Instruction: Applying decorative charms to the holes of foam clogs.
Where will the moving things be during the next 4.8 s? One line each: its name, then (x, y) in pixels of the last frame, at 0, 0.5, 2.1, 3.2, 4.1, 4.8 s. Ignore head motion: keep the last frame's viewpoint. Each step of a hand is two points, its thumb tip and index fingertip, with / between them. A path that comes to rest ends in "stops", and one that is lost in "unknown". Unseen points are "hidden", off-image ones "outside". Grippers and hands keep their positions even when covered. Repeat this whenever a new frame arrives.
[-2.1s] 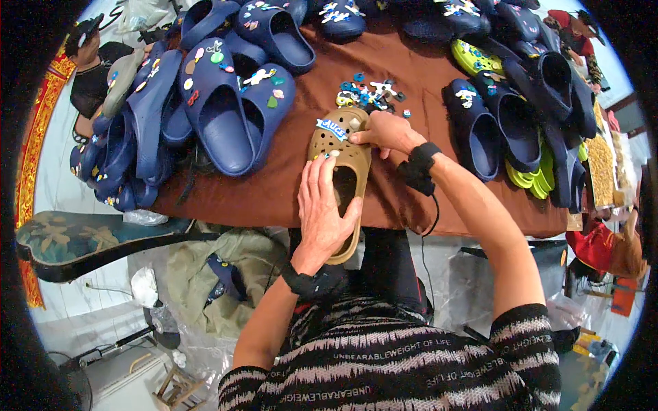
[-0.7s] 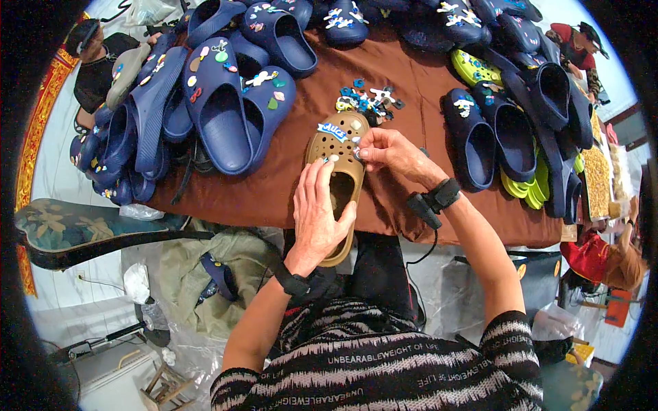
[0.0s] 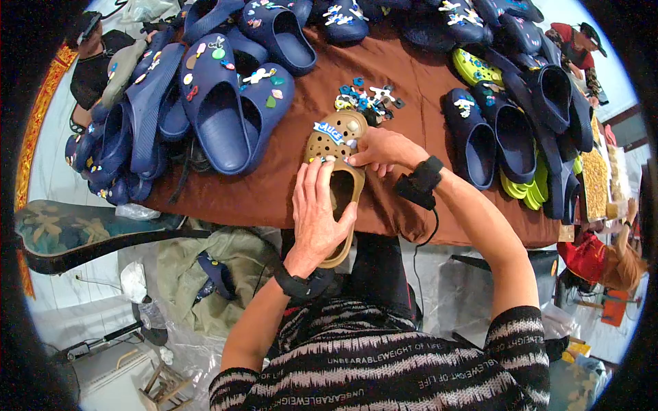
pale pink and white charm: hidden hidden hidden (401, 125) (392, 123) (346, 137)
right hand: (348, 162)/(369, 164) (345, 161)/(358, 156) (396, 131)/(399, 124) (395, 126)/(400, 136) (393, 125)/(397, 130) (346, 134)/(351, 141)

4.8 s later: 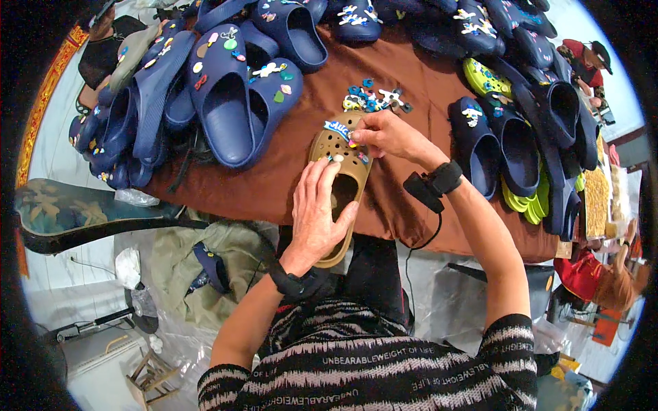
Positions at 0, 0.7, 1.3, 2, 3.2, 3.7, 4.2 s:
right hand: (352, 135)/(356, 141) (348, 154)/(362, 153) (344, 159)/(358, 147) (346, 152)/(357, 146) (348, 151)/(355, 142) (351, 148)/(353, 144) (357, 147)/(357, 142)

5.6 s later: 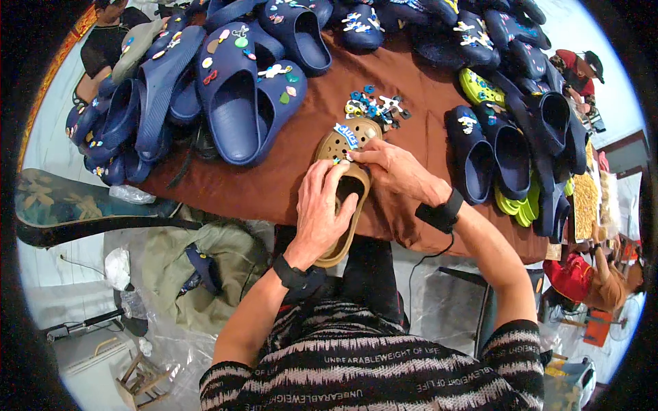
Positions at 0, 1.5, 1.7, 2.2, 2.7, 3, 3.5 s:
pink rectangular charm: hidden (414, 115) (415, 119) (412, 125) (339, 127) hidden hidden
right hand: (371, 167)/(354, 157) (416, 116)/(416, 115) (419, 117)/(413, 117) (412, 120)/(409, 125) (343, 128)/(345, 128) (335, 140)/(338, 139) (340, 141)/(342, 133)

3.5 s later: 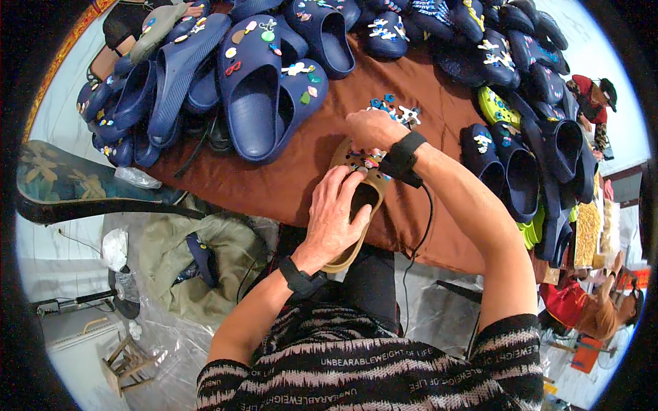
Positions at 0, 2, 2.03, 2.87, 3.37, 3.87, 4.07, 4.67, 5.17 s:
right hand: (357, 147)/(360, 139) (356, 147)/(366, 134) (357, 147)/(367, 134) (409, 130)/(413, 120) (418, 126)/(420, 118) (411, 140)/(412, 126) (413, 142)/(413, 126) (407, 152)/(404, 148) (418, 144)/(414, 145)

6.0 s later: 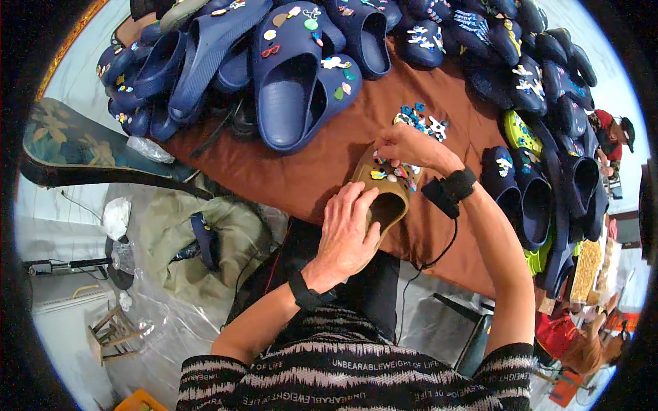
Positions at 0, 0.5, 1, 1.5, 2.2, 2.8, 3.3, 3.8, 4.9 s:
brown foam clog: (377, 201) (376, 202) (379, 198) (387, 196) (377, 196) (420, 227) (524, 237) (572, 248) (539, 183)
blue and white oval charm: (412, 186) (412, 186) (412, 186) (412, 186) (405, 183) (434, 192) (546, 214) hidden hidden
pale pink and white charm: (401, 172) (401, 172) (401, 172) (401, 172) (396, 169) (422, 188) (537, 207) hidden hidden
pink rectangular charm: (391, 154) (391, 154) (391, 154) (391, 154) (384, 151) (403, 176) (530, 184) hidden hidden
small white multicolored charm: (376, 152) (375, 156) (374, 159) (376, 158) (366, 157) (388, 186) (518, 189) hidden hidden
left hand: (374, 225)/(372, 188) (373, 225)/(370, 188) (373, 226)/(370, 188) (370, 224)/(367, 186) (339, 214)/(345, 182) (361, 247)/(366, 224) (359, 256)/(365, 242) (424, 251)/(430, 227) (528, 193)/(523, 167)
right hand: (380, 155)/(380, 155) (378, 160)/(381, 153) (380, 154)/(391, 150) (444, 149)/(445, 154) (403, 211)/(406, 194) (425, 243)/(440, 213) (530, 258)/(544, 238) (573, 276)/(588, 262) (590, 201)/(601, 190)

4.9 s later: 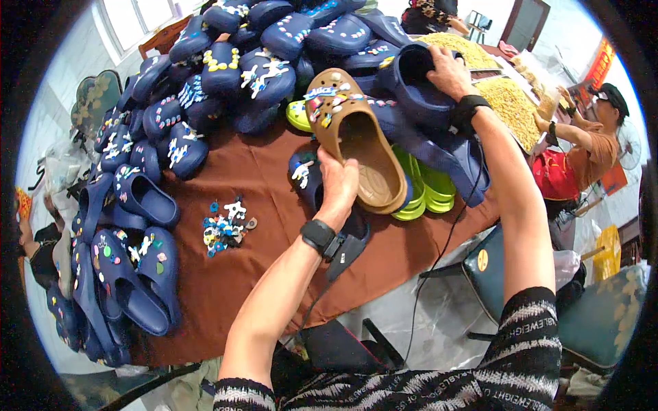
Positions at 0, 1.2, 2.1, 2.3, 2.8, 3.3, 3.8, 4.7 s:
brown foam clog: (353, 139) (363, 125) stops
navy clog with charms: (144, 196) (144, 196) (144, 196) (144, 196) (144, 196) (144, 196) (154, 189) (230, 327)
dark foam clog: (452, 87) (470, 110) (475, 128) hidden hidden hidden hidden hidden
left hand: (356, 158)/(334, 141) (372, 159)/(340, 137) (351, 198)/(336, 178) (339, 220)/(331, 202) (225, 309)/(225, 296) (228, 305)/(225, 300) (234, 307)/(227, 299) (210, 305)/(202, 295)
right hand: (435, 72)/(433, 48) (485, 138)/(480, 122) (494, 116)/(494, 115) (482, 121)/(478, 116) (267, 283)/(265, 278) (189, 216)/(188, 205) (180, 189)/(182, 176) (290, 312)/(294, 303)

